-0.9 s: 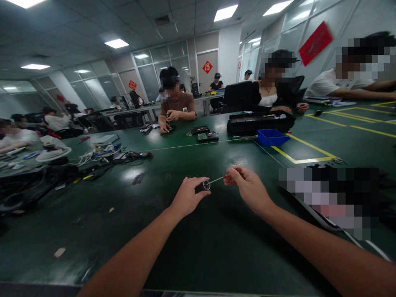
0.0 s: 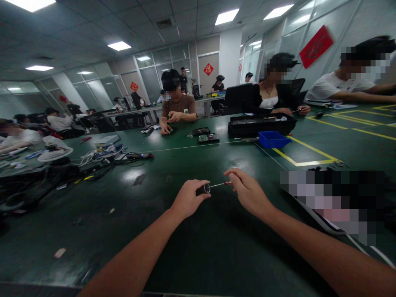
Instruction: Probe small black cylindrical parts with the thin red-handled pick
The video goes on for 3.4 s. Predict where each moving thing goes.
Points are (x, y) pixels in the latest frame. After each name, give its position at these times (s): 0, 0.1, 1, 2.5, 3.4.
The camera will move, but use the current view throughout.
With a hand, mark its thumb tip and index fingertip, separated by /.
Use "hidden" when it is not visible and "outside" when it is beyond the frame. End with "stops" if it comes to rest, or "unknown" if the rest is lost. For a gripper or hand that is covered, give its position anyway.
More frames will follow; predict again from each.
thin red-handled pick: (225, 183) (225, 182) (223, 181) (230, 176) (230, 176)
small black cylindrical part: (204, 190) (203, 189) (203, 188) (197, 183) (186, 180)
left hand: (209, 194)/(210, 183) (209, 194)/(210, 182) (209, 193)/(210, 182) (207, 185)/(204, 182) (197, 180)/(198, 180)

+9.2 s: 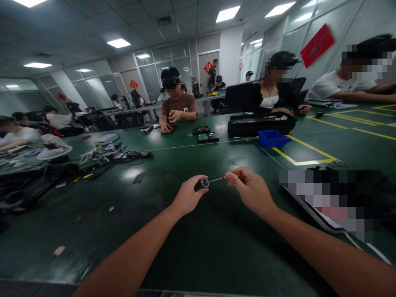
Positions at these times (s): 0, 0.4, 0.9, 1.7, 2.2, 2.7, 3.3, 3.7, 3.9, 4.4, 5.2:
small black cylindrical part: (202, 184) (202, 184) (204, 186) (202, 184) (203, 184) (204, 184) (204, 185) (205, 186) (205, 186) (203, 183) (212, 203)
left hand: (206, 190)/(208, 178) (207, 188)/(209, 177) (209, 191)/(212, 180) (208, 190)/(209, 177) (208, 190)/(210, 175) (208, 190)/(209, 179) (209, 191)/(211, 179) (209, 192)/(211, 181) (210, 192)/(212, 181) (207, 188)/(209, 177) (219, 208)/(217, 203)
right hand: (226, 173)/(225, 178) (229, 169)/(228, 177) (228, 175)/(225, 178) (228, 171)/(227, 173) (233, 168)/(229, 172) (233, 170)/(229, 173) (231, 171)/(227, 175) (229, 175)/(225, 178) (231, 173)/(226, 174) (235, 166)/(232, 170) (238, 164)/(234, 167)

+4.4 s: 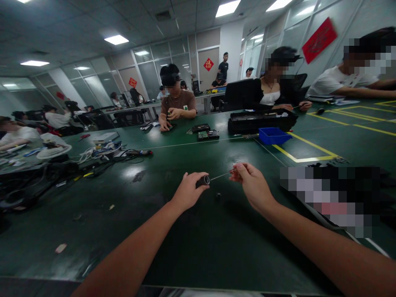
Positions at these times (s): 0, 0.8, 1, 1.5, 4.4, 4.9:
small black cylindrical part: (203, 181) (212, 200) (208, 193) (172, 170) hidden hidden
left hand: (208, 185)/(209, 174) (220, 206)/(217, 200) (215, 198)/(214, 194) (174, 163)/(175, 162) unknown

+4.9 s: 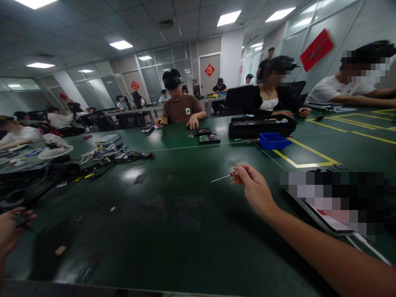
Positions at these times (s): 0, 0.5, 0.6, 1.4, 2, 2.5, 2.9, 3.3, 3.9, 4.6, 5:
small black cylindrical part: hidden (47, 203) (63, 195) (202, 185) stops
right hand: (238, 166)/(233, 170) (236, 168)/(231, 171) (235, 169)/(230, 172) (232, 171)/(230, 176) (230, 173)/(226, 173) (229, 177)/(226, 178) (230, 175)/(226, 176) (232, 169)/(230, 174) (230, 172)/(227, 176) (229, 174)/(226, 178) (230, 172)/(227, 175)

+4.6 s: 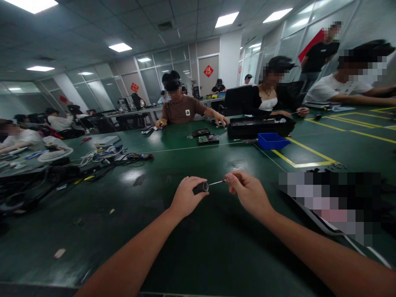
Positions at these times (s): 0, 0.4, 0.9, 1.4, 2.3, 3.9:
thin red-handled pick: (223, 181) (224, 181) (227, 178) (224, 179) (229, 178) (229, 176)
small black cylindrical part: (202, 187) (201, 187) (203, 186) (204, 187) (203, 185) (159, 174)
left hand: (207, 193)/(208, 181) (207, 193)/(207, 181) (207, 192)/(209, 180) (208, 192)/(210, 182) (208, 190)/(209, 178) (164, 164)/(164, 169)
right hand: (227, 174)/(224, 179) (229, 173)/(226, 175) (233, 168)/(231, 174) (227, 172)/(225, 176) (235, 170)/(232, 174) (236, 169)/(233, 172)

